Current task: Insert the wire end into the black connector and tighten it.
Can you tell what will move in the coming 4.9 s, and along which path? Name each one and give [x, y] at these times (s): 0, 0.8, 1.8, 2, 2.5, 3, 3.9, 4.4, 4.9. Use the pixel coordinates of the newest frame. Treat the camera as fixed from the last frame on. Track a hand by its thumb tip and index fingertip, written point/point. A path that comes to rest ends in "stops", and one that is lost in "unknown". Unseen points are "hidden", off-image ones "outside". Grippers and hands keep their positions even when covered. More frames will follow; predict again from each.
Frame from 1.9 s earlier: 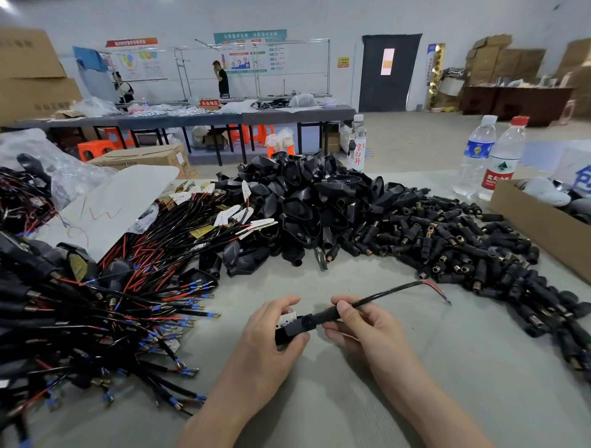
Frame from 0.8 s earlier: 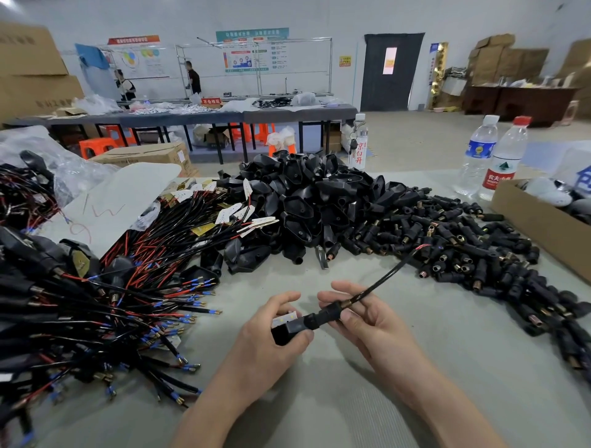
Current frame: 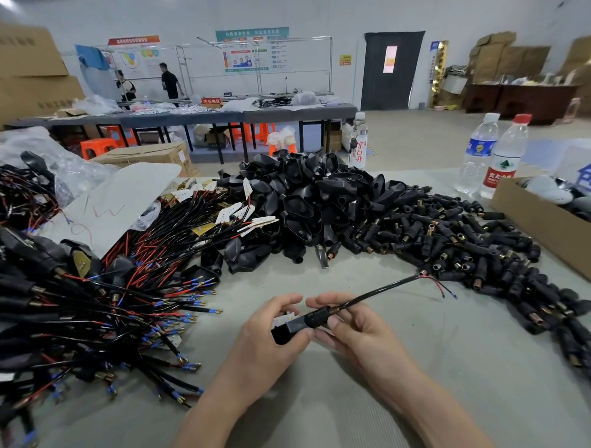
black lamp housing with stem and wire: [310, 320] [314, 320] [314, 322] [317, 322] [323, 315] [314, 307] [318, 305] [263, 298] [62, 190]
left hand: [308, 332]/[303, 301] [285, 322]/[291, 321] [281, 326]/[302, 326] [279, 327]/[306, 325] [303, 325]/[311, 309] [283, 313]/[294, 299] [281, 305]/[290, 295] [276, 309]/[288, 313] outside/[4, 187]
right hand: [327, 320]/[315, 304] [340, 317]/[330, 301] [345, 306]/[334, 297] [349, 300]/[337, 295] [357, 294]/[347, 284] [375, 284]/[366, 282] [363, 294]/[357, 291] [290, 320]/[281, 311] [90, 330]/[80, 308]

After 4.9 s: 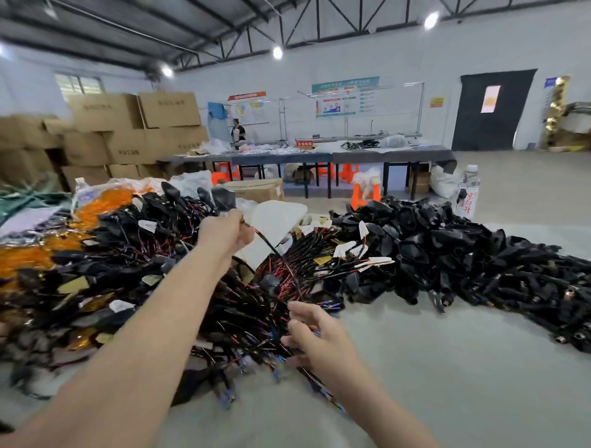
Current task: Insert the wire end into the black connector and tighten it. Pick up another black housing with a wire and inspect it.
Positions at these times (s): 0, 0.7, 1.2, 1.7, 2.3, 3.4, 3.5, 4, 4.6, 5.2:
black lamp housing with stem and wire: [235, 220] [239, 249] stops
black wire with LED board: hidden hidden hidden [349, 233] [431, 319] [428, 320] [431, 320] [426, 313] [421, 312] [412, 311]
black cylindrical connector: hidden hidden hidden hidden hidden [558, 343] [549, 340] [542, 342] [537, 342] [512, 345]
left hand: [238, 217]/[243, 221] [347, 307]/[348, 296] [325, 267]/[324, 259] [340, 243]/[340, 241] [411, 311]/[413, 313] [407, 313]/[412, 313] [409, 312]/[413, 312] [404, 307]/[408, 306] [398, 308]/[402, 307] [395, 303]/[401, 308]
right hand: [293, 323]/[287, 306] [454, 345]/[441, 334] [522, 345]/[516, 327] outside outside [556, 351]/[550, 329] [549, 351]/[534, 329] [545, 352]/[529, 335] [538, 353]/[522, 335] [513, 351]/[498, 338]

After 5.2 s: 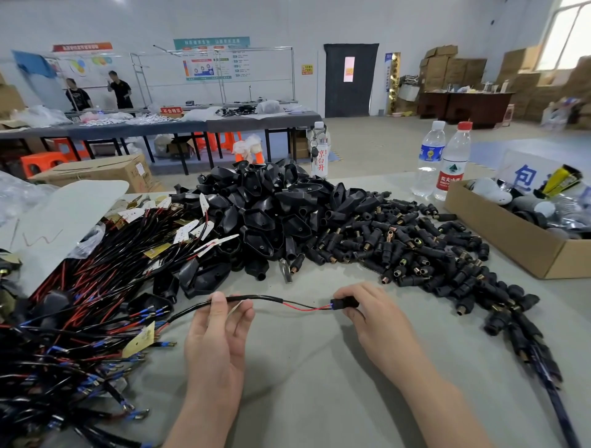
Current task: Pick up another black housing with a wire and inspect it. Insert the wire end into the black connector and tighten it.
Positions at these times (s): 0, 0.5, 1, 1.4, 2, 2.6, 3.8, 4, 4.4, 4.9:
black wire with LED board: [240, 297] [230, 299] [220, 298] [218, 300] [215, 304] [220, 300] [242, 310] [236, 313] [226, 313] [212, 316]
black cylindrical connector: [344, 303] [329, 306] [338, 302] [309, 316] [306, 314] [294, 305] [326, 297] [317, 300] [314, 300] [300, 308]
left hand: [219, 293]/[227, 297] [216, 295]/[224, 301] [188, 291]/[201, 292] [283, 311]/[286, 305] [284, 316]/[286, 313] [274, 308]/[274, 308] [302, 339]/[311, 332] [280, 317]/[285, 301] [250, 308]/[242, 298] [255, 304]/[250, 295]
right hand: [346, 308]/[332, 299] [338, 319]/[307, 302] [349, 319]/[319, 299] [322, 326]/[292, 312] [305, 320]/[290, 307] [309, 309]/[309, 294] [343, 291]/[331, 286] [335, 297]/[324, 293] [331, 300]/[321, 296] [319, 305]/[307, 301]

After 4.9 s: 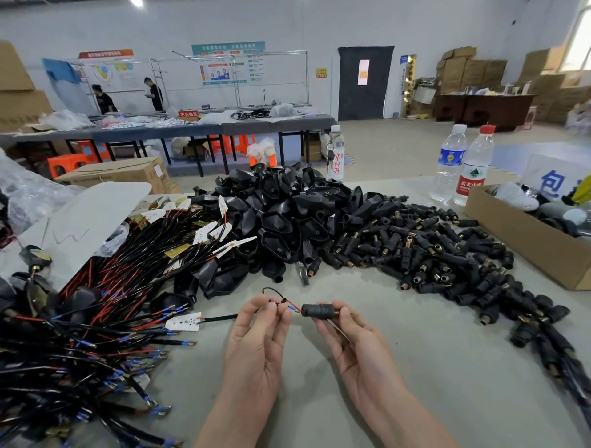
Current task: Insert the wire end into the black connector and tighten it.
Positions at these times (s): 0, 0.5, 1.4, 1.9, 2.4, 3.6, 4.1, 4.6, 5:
black wire with LED board: [235, 317] [235, 316] [234, 316] [234, 315] [234, 315] [239, 317] [238, 314] [241, 313] [245, 300]
black cylindrical connector: [319, 311] [317, 311] [315, 311] [308, 313] [308, 314] [304, 314] [299, 321] [305, 319] [309, 313]
left hand: [276, 306]/[271, 297] [278, 306]/[272, 305] [276, 304]/[273, 305] [268, 304]/[257, 293] [282, 306]/[273, 292] [283, 302]/[291, 308] [273, 297]/[281, 309] [278, 299]/[280, 310] [288, 303]/[287, 310]
right hand: [338, 309]/[327, 304] [337, 313]/[325, 306] [334, 313]/[321, 307] [330, 311]/[318, 306] [328, 315]/[315, 306] [320, 325]/[312, 301] [314, 329]/[308, 304] [323, 318]/[317, 298] [330, 316]/[322, 301]

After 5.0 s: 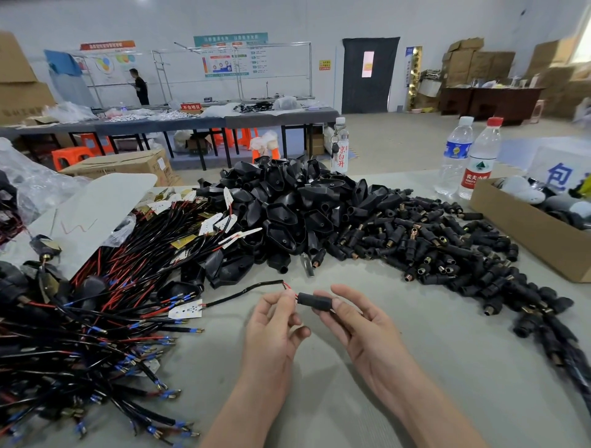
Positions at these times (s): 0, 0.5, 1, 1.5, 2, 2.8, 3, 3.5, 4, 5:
black wire with LED board: [251, 288] [258, 298] [261, 303] [264, 316] [269, 308] [265, 302] [276, 302] [294, 298] [296, 294] [305, 298]
black cylindrical connector: [315, 301] [321, 303] [310, 301] [313, 302] [317, 303] [331, 298] [324, 301] [337, 297] [343, 298] [328, 295]
left hand: [294, 292]/[293, 298] [315, 299]/[325, 298] [300, 295]/[312, 300] [301, 300]/[307, 304] [304, 298]/[306, 301] [287, 293]/[298, 305] [301, 295]/[306, 310] [277, 289]/[287, 304] [290, 289]/[292, 294] [292, 291]/[297, 301]
right hand: [335, 304]/[328, 290] [342, 297]/[331, 297] [347, 293]/[336, 295] [368, 282]/[358, 290] [339, 299]/[331, 292] [349, 294]/[342, 291] [344, 295]/[334, 289] [357, 290]/[346, 285] [362, 288]/[345, 296] [350, 289]/[336, 288]

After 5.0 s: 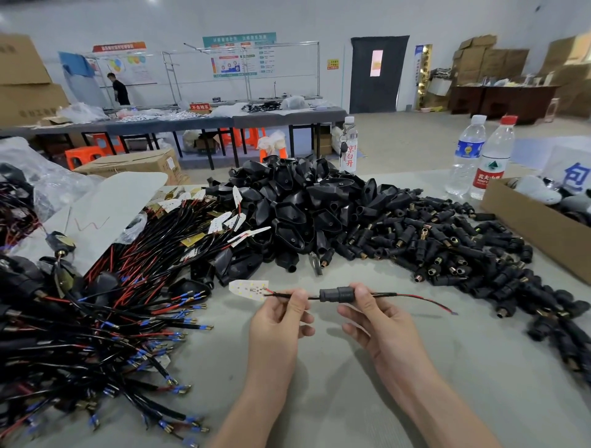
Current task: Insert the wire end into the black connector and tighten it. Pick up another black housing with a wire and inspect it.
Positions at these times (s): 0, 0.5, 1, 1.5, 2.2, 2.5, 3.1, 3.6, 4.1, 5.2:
black wire with LED board: [314, 297] [348, 298] [351, 292] [360, 291] [389, 294] [389, 295] [308, 300] hidden hidden hidden
black cylindrical connector: [337, 295] [329, 301] [309, 298] [312, 297] [337, 297] [335, 298] [251, 284] hidden hidden hidden
left hand: [301, 290]/[306, 300] [319, 295]/[332, 307] [298, 290]/[305, 301] [297, 289]/[303, 300] [303, 289]/[315, 299] [306, 291]/[315, 299] [239, 269]/[251, 283] [33, 232]/[39, 222] [177, 231]/[182, 226] [158, 71]/[165, 76]
right hand: [360, 289]/[346, 288] [352, 291]/[334, 289] [367, 284]/[349, 287] [390, 278]/[371, 276] [360, 291]/[348, 288] [358, 291]/[345, 287] [277, 323]/[268, 314] [223, 316]/[205, 316] [282, 265]/[269, 255] [289, 247]/[291, 241]

